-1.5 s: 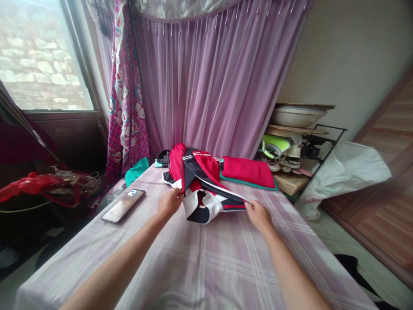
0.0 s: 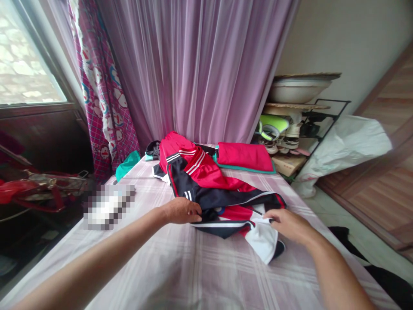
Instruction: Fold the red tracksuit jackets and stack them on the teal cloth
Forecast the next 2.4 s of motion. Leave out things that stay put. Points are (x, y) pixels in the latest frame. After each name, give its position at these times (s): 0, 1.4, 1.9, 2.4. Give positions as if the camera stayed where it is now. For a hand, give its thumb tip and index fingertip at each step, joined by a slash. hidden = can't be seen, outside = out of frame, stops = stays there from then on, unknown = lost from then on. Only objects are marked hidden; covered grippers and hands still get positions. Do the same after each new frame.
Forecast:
red, navy and white tracksuit jacket: (223, 198) (217, 187) (210, 188) (210, 186)
left hand: (199, 214)/(199, 214) (177, 109)/(175, 112) unknown
right hand: (272, 220)/(263, 217) (265, 148)/(261, 145) (259, 190)/(260, 186) (259, 200)/(257, 199)

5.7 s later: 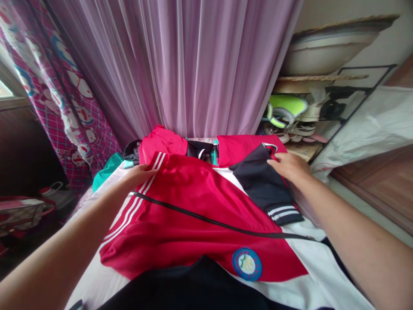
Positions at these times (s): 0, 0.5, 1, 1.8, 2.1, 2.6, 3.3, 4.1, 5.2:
red, navy and white tracksuit jacket: (213, 228) (198, 198) (195, 201) (200, 222) (202, 226) (194, 234) (198, 243) (202, 229) (202, 235)
right hand: (268, 160)/(273, 164) (260, 150)/(259, 143) (283, 205)/(283, 210) (302, 219)/(303, 219) (280, 243)/(274, 242) (272, 277)/(265, 276) outside (249, 241)/(251, 239) (302, 255)/(303, 253)

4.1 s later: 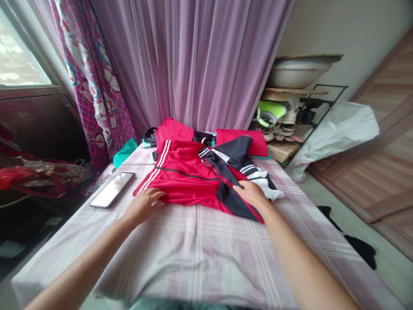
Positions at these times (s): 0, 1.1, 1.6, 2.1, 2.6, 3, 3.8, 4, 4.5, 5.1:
red, navy and white tracksuit jacket: (203, 179) (203, 183) (204, 184) (204, 184) (198, 186) (201, 188) (198, 182) (199, 184) (205, 182) (208, 182)
left hand: (164, 201)/(167, 197) (166, 211)/(170, 205) (177, 210)/(181, 209) (185, 209)/(186, 208) (174, 147)/(175, 144) (176, 149)/(176, 146) (161, 151)/(156, 145) (153, 168)/(151, 168) (156, 171)/(152, 174) (160, 174)/(152, 177)
right hand: (231, 186)/(233, 188) (261, 195)/(263, 198) (275, 201)/(274, 196) (267, 195)/(267, 198) (217, 154)/(215, 145) (226, 150)/(225, 151) (226, 154)/(225, 154) (251, 170)/(250, 172) (258, 176)/(261, 180) (256, 180)/(258, 177)

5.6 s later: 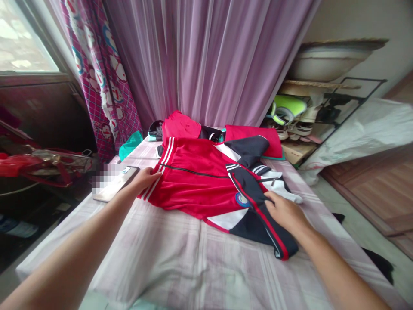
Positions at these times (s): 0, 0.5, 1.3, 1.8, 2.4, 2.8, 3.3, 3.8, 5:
left hand: (161, 174)/(156, 177) (154, 186)/(150, 179) (163, 212)/(168, 211) (161, 206)/(161, 206) (167, 150)/(165, 143) (167, 143)/(164, 144) (161, 155)/(157, 150) (152, 188)/(148, 187) (153, 201)/(156, 199)
right hand: (271, 201)/(266, 195) (293, 202)/(281, 193) (253, 240)/(252, 242) (233, 192)/(231, 195) (221, 149)/(221, 144) (224, 137)/(227, 140) (216, 157)/(217, 146) (224, 180)/(226, 171) (220, 201)/(219, 205)

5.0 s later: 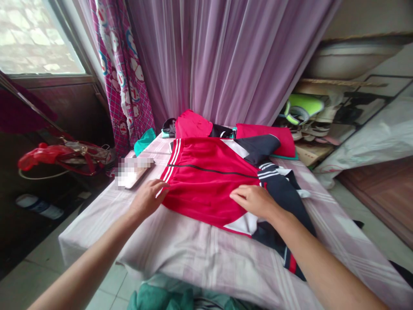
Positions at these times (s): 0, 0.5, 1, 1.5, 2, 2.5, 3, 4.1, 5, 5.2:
red, navy and white tracksuit jacket: (223, 179) (219, 180) (215, 180) (213, 182) (213, 179) (222, 177) (228, 178) (231, 180) (236, 183) (237, 183)
left hand: (169, 190)/(171, 189) (193, 207)/(200, 200) (198, 212)/(202, 196) (197, 212)/(199, 193) (198, 213)/(199, 193) (197, 209)/(197, 194) (196, 206)/(196, 194) (200, 220)/(203, 206) (201, 216)/(200, 214) (201, 216)/(200, 214)
right hand: (231, 194)/(230, 198) (210, 163)/(211, 160) (212, 157)/(211, 158) (190, 155)/(192, 153) (190, 149)/(190, 149) (227, 186)/(228, 176) (257, 189)/(260, 181) (287, 193)/(292, 195) (276, 231)/(271, 226) (279, 231)/(275, 231)

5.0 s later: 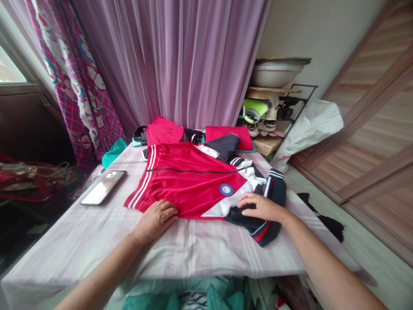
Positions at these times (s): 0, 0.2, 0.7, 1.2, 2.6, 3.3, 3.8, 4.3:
left hand: (178, 216)/(178, 214) (178, 215)/(178, 214) (181, 215)/(181, 216) (163, 203)/(164, 203) (139, 195)/(132, 192) (141, 198)/(138, 189) (162, 195)/(164, 188) (177, 193)/(177, 185)
right hand: (242, 213)/(238, 210) (244, 212)/(242, 213) (251, 208)/(268, 218) (262, 195)/(265, 199) (229, 205)/(227, 205) (242, 227)/(243, 232) (213, 186)/(210, 184) (224, 194)/(227, 184)

